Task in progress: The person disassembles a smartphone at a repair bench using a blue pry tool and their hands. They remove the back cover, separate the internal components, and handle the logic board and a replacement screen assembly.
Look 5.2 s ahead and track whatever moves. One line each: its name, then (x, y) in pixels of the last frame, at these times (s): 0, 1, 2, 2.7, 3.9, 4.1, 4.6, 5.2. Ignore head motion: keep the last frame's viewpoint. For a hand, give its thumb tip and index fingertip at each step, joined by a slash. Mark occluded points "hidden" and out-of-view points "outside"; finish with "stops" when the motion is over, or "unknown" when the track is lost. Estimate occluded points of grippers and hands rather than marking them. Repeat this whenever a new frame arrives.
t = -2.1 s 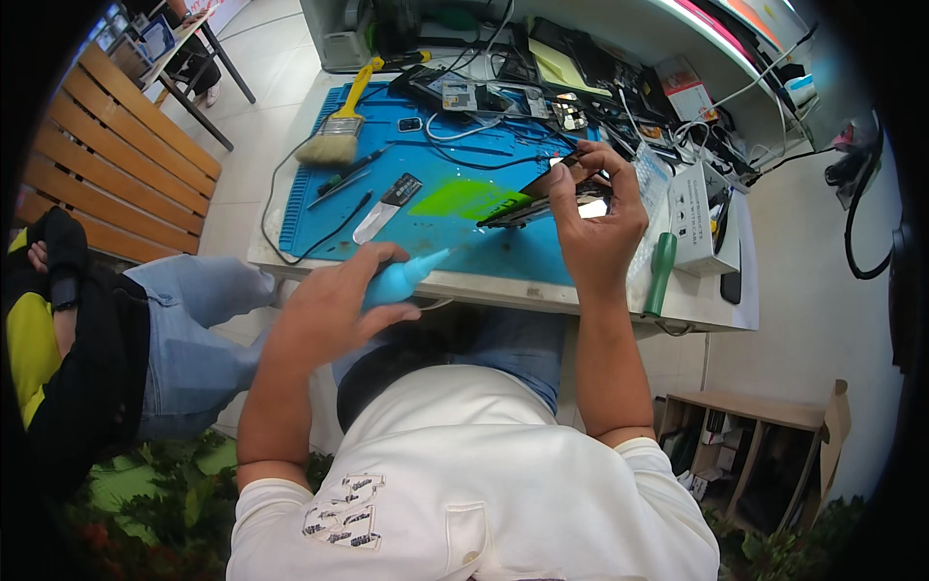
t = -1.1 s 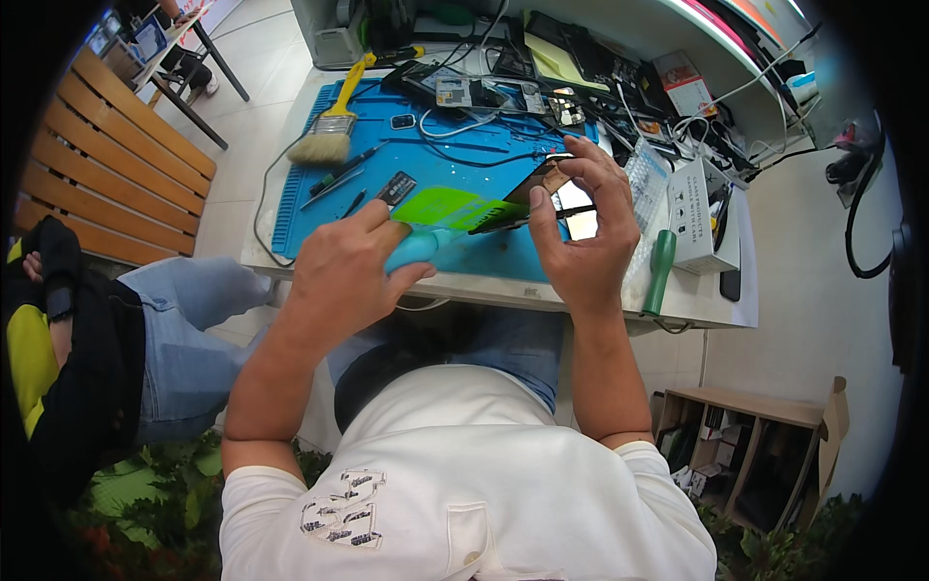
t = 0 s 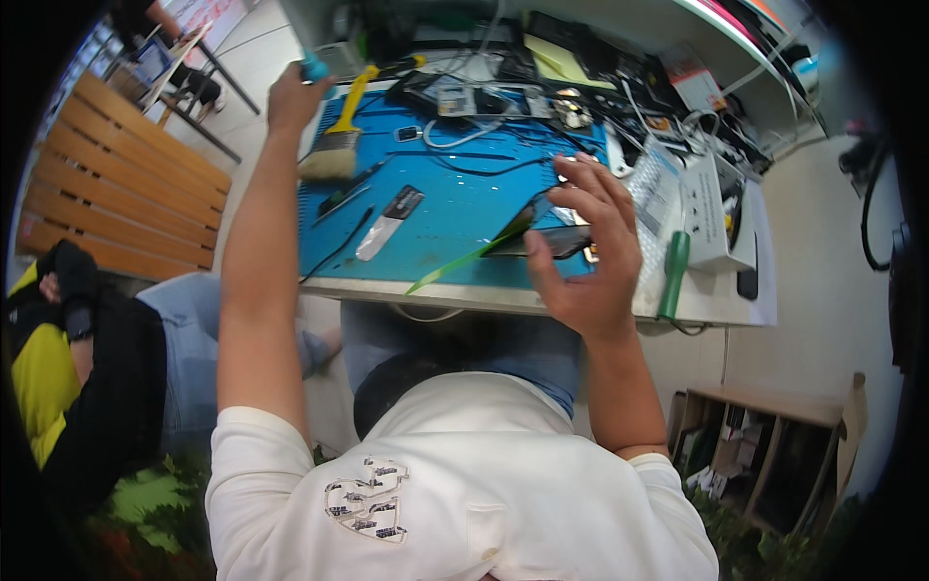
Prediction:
lime green plastic card: (462, 263) (480, 295) (479, 308) (497, 297) (453, 253) (450, 251) (443, 272) (443, 272)
copper-backed phone screen: (523, 219) (518, 237) (507, 219) (523, 189) (514, 155) (506, 147) (497, 143) (510, 145)
black and silver phone body: (552, 243) (549, 271) (547, 279) (571, 246) (528, 183) (517, 177) (508, 170) (528, 166)
left hand: (333, 75)/(309, 75) (462, 245)/(462, 205) (512, 237)/(500, 236) (514, 223)/(492, 223) (511, 198)/(510, 191) (508, 192)/(505, 188) (497, 207)/(509, 176) (507, 203)/(517, 163)
right hand: (540, 235)/(554, 197) (527, 269)/(537, 223) (529, 275)/(529, 215) (538, 254)/(600, 162) (512, 147)/(572, 141) (502, 138)/(565, 134) (497, 130)/(558, 129) (522, 132)/(556, 123)

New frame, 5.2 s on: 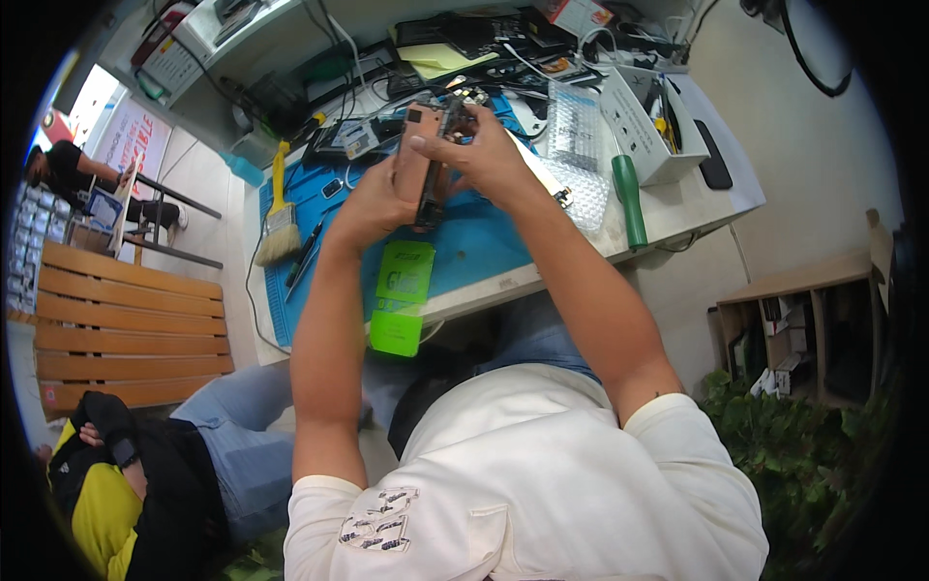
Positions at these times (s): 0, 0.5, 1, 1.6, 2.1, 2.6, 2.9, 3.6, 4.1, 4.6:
copper-backed phone screen: (417, 157) (447, 157) (445, 158) (440, 159) (439, 157) (442, 158) (445, 157) (408, 140) (383, 137) (393, 142)
black and silver phone body: (441, 167) (472, 176) (485, 178) (490, 176) (492, 175) (486, 175) (479, 172) (479, 191) (473, 210) (469, 215)
left hand: (436, 209)/(433, 169) (445, 211)/(438, 161) (449, 215)/(440, 166) (450, 212)/(448, 163) (461, 210)/(451, 164) (463, 215)/(451, 166) (462, 215)/(451, 164) (444, 184)/(424, 146) (398, 167)/(397, 137) (397, 169)/(403, 137)
right hand: (414, 142)/(453, 115) (475, 157)/(485, 115) (494, 160)/(486, 136) (505, 157)/(489, 140) (507, 155)/(484, 142) (494, 150)/(488, 145) (480, 150)/(475, 144) (481, 167)/(470, 153) (467, 181)/(463, 163) (467, 182)/(478, 167)

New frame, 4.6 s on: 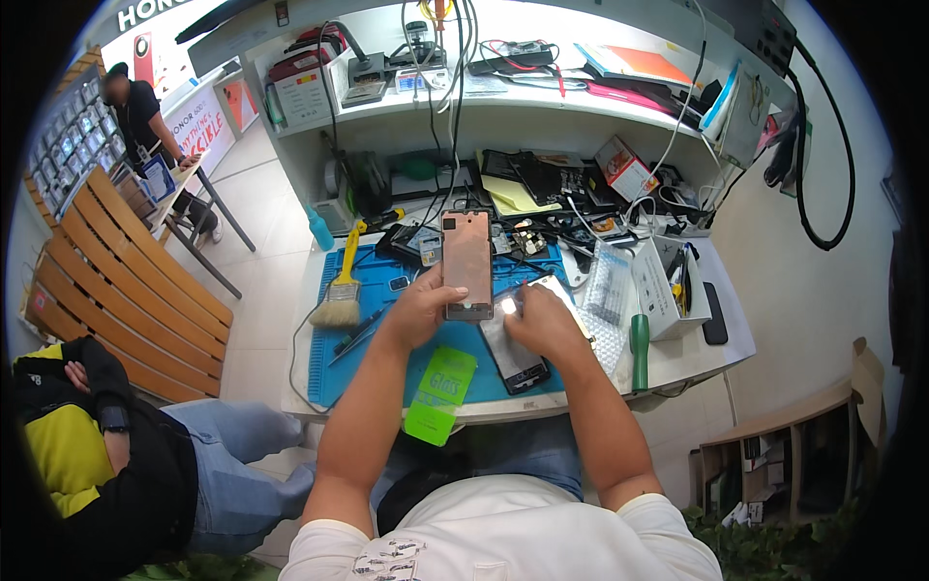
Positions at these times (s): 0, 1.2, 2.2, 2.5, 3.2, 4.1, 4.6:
copper-backed phone screen: (466, 264) (488, 277) (395, 270) (361, 265) (351, 257) (361, 255) (360, 256)
gold-backed replacement screen: (560, 298) (560, 298) (560, 298) (555, 317) (559, 318) (550, 313) (554, 308)
left hand: (465, 289)/(473, 262) (464, 284)/(462, 280) (373, 284)/(370, 278) (343, 273)/(342, 271) (331, 261)/(327, 269) (385, 270)/(344, 260) (358, 252)/(323, 254)
right hand: (512, 314)/(522, 302) (508, 294)/(504, 290) (562, 314)/(559, 311) (557, 345)/(558, 333) (551, 373)/(558, 356) (548, 338)/(574, 301) (553, 337)/(583, 289)

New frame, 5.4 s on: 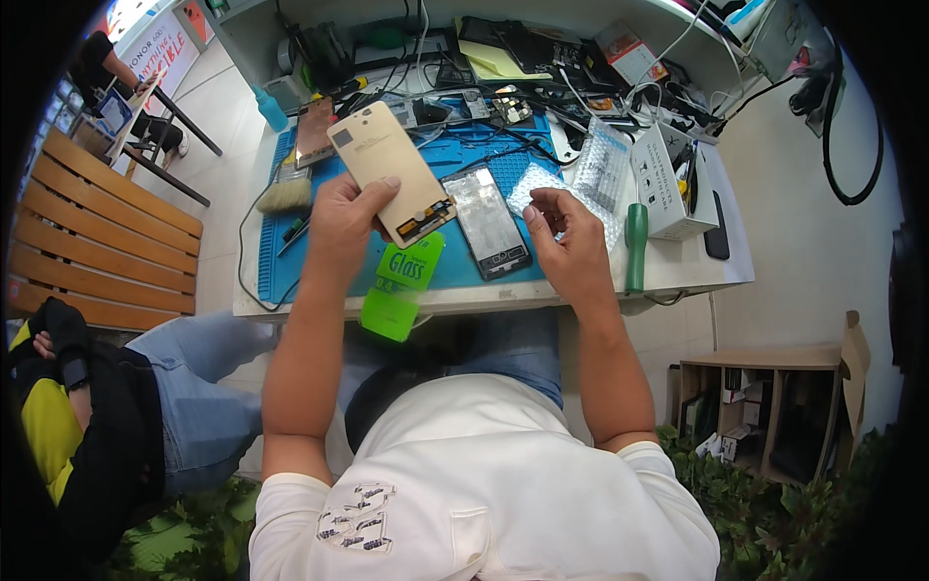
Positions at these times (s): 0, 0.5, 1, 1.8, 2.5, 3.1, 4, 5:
black and silver phone body: (486, 221) (481, 218) (482, 221) (480, 223) (486, 231) (487, 250) (487, 250) (481, 241)
gold-backed replacement screen: (390, 173) (384, 203) (367, 209) (357, 206) (484, 127) (489, 134) (475, 158) (475, 158)
green-handled screwdriver tool: (634, 245) (634, 245) (634, 245) (634, 245) (634, 245) (637, 238) (569, 235) (330, 229)
left hand: (394, 182)/(405, 183) (378, 210)/(390, 194) (361, 217)/(374, 198) (351, 214)/(361, 192) (460, 125)/(469, 100) (478, 116)/(485, 101) (508, 208)/(514, 192) (362, 234)/(327, 212)
right hand: (531, 211)/(533, 200) (484, 234)/(515, 207) (502, 204)/(504, 215) (508, 214)/(509, 210) (513, 217)/(511, 212) (628, 251)/(645, 248) (553, 272)/(569, 243) (504, 218)/(447, 221)

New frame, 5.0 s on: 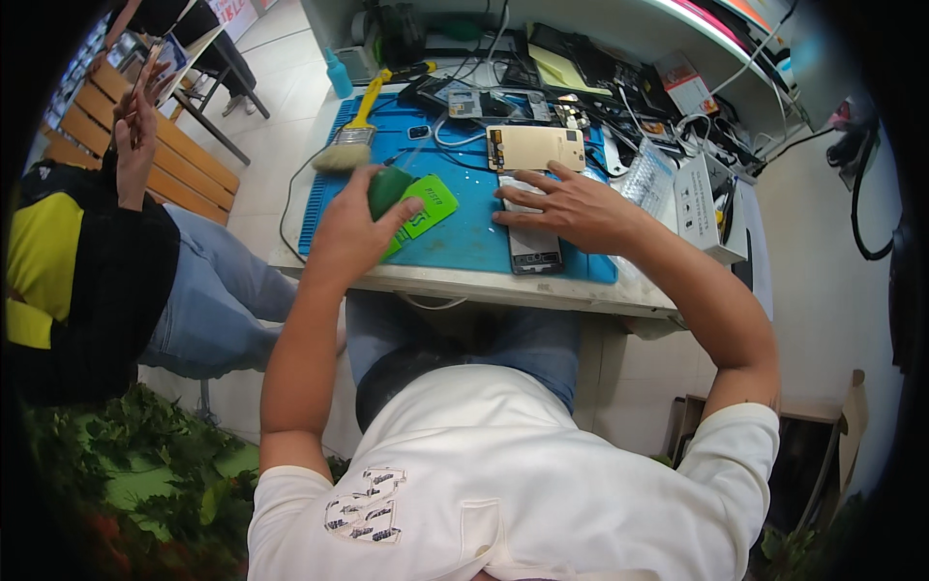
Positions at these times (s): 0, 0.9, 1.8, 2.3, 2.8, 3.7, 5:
black and silver phone body: (531, 232) (551, 202) (621, 226) stops
gold-backed replacement screen: (536, 150) (536, 150) (536, 150) (536, 150) (536, 150) (523, 163) (643, 177)
green-handled screwdriver tool: (386, 196) (352, 222) (403, 184) stops
green rubber air blower: hidden hidden hidden hidden (358, 56) (376, 249) (411, 234)
left hand: (417, 206)/(384, 181) (355, 222)/(358, 208) (434, 93)/(433, 75) (451, 37)/(449, 21) (387, 56)/(367, 38) (364, 255)/(378, 231) (404, 206)/(397, 222)
right hand: (551, 218)/(498, 210) (578, 241)/(578, 193) (580, 260)/(586, 242) (566, 274)/(561, 236) (566, 267)/(559, 246) (548, 181)/(529, 143) (660, 183)/(668, 171)

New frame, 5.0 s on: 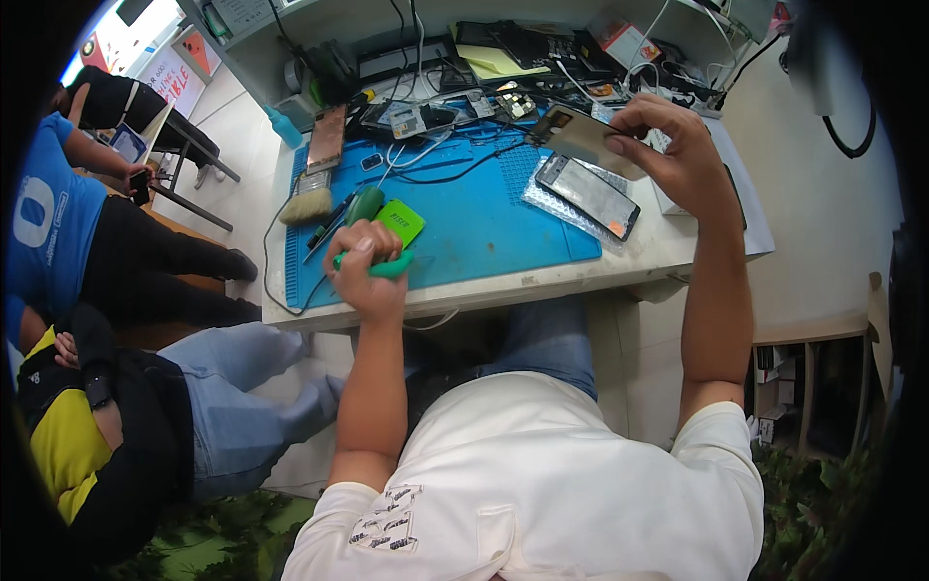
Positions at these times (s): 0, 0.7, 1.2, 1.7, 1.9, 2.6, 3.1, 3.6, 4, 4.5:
gold-backed replacement screen: (588, 141) (578, 143) (551, 128) (563, 149) (536, 134) (552, 158) (562, 167) (560, 168) (540, 177) (551, 176)
green rubber air blower: (380, 263) (419, 218) (525, 237) (374, 248) (442, 237) (402, 263) (383, 255) (339, 287) (331, 236) (321, 192)
left hand: (366, 238)/(365, 255) (420, 191)/(413, 209) (532, 215)/(520, 229) (350, 221)/(353, 239) (437, 203)/(435, 218) (393, 246)/(399, 261) (372, 239)/(381, 250) (310, 266)/(332, 285) (306, 202)/(326, 219) (315, 158)/(326, 172)
right hand: (610, 141)/(615, 127) (597, 146)/(603, 133) (579, 133)/(584, 117) (593, 153)/(597, 139) (570, 136)/(573, 122) (578, 162)/(582, 148) (590, 170)/(596, 157) (588, 172)/(592, 160) (561, 176)/(565, 165) (557, 167)/(561, 164)

